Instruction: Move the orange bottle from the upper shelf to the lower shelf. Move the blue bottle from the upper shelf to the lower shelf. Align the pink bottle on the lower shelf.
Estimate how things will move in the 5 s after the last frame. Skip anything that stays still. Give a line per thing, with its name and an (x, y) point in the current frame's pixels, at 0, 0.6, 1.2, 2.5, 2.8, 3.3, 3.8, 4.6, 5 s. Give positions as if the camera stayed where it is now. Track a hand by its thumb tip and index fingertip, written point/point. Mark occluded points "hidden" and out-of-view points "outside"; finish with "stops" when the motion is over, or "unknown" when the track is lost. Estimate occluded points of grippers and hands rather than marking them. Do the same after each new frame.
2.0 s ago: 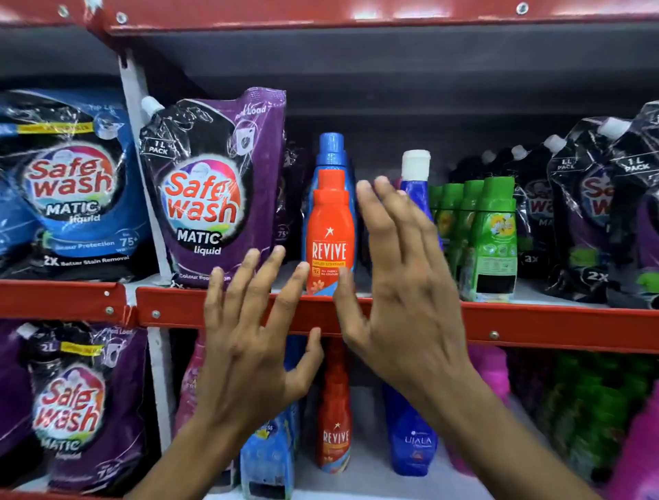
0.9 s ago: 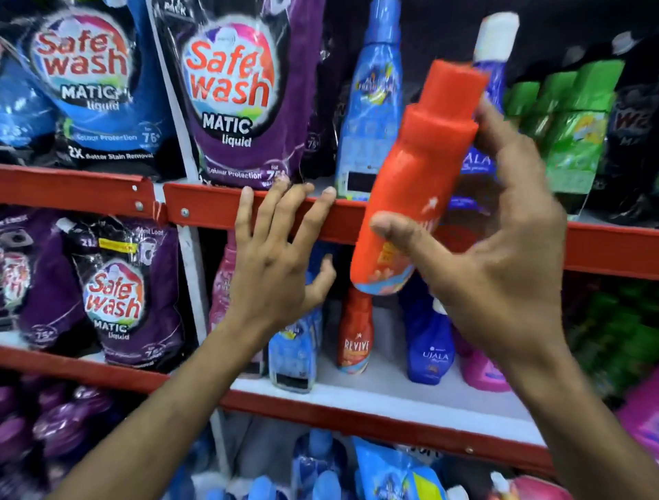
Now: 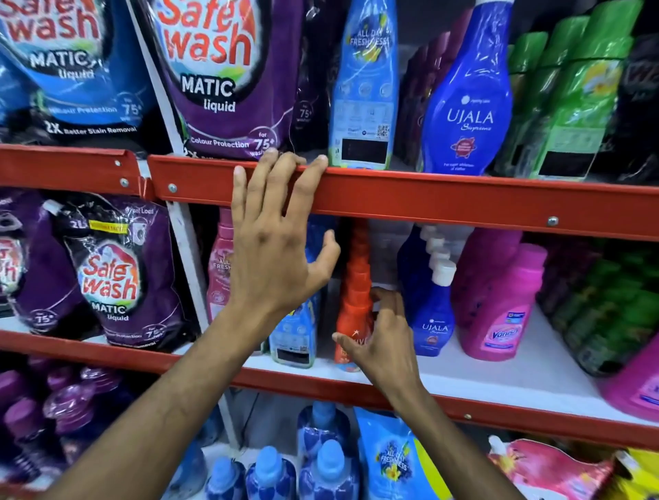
blue Ujala bottle with white cap: (468, 98) (468, 98) (466, 82) (435, 328) (432, 337) (439, 336) stops
pink Vanish bottle: (638, 381) (638, 381) (638, 381) (638, 381) (638, 381) (638, 381) outside (573, 330) (552, 329)
left hand: (326, 230)/(312, 157) (341, 229)/(313, 157) (393, 227)/(383, 163) (386, 225)/(379, 164) (383, 229)/(375, 164) (475, 369)/(493, 316) (477, 457)/(496, 401) (459, 461)/(485, 404) (466, 458)/(484, 404)
right hand: (334, 334)/(368, 296) (410, 228)/(457, 163) (415, 118)/outside (409, 347)/(440, 291) (406, 353)/(439, 297) (465, 365)/(497, 321) (616, 374)/outside (515, 364)/(585, 328) (502, 365)/(573, 332)

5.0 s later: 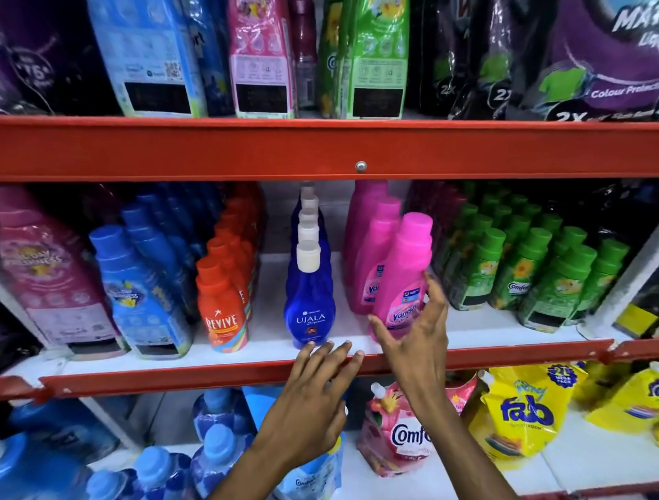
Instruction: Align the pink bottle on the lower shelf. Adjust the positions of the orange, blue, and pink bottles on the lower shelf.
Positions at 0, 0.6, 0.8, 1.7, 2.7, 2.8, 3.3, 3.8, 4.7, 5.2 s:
pink Vanish bottle: (404, 276) (404, 278) (404, 278) (404, 278) (404, 278) (404, 278) (404, 278) (404, 278) (390, 282) (384, 283)
left hand: (343, 411)/(357, 358) (207, 350)/(196, 319) (206, 344)/(188, 313) (212, 337)/(207, 317) (296, 333)/(289, 316) (297, 331)/(291, 313) (293, 328)/(288, 306) (309, 339)/(308, 336) (383, 324)/(369, 308) (377, 327)/(364, 314)
right hand: (371, 318)/(425, 276) (263, 339)/(251, 325) (246, 337)/(237, 317) (239, 340)/(234, 325) (343, 324)/(338, 298) (342, 324)/(333, 299) (339, 323)/(334, 302) (420, 332)/(408, 325) (415, 327)/(406, 309) (408, 329)/(403, 311)

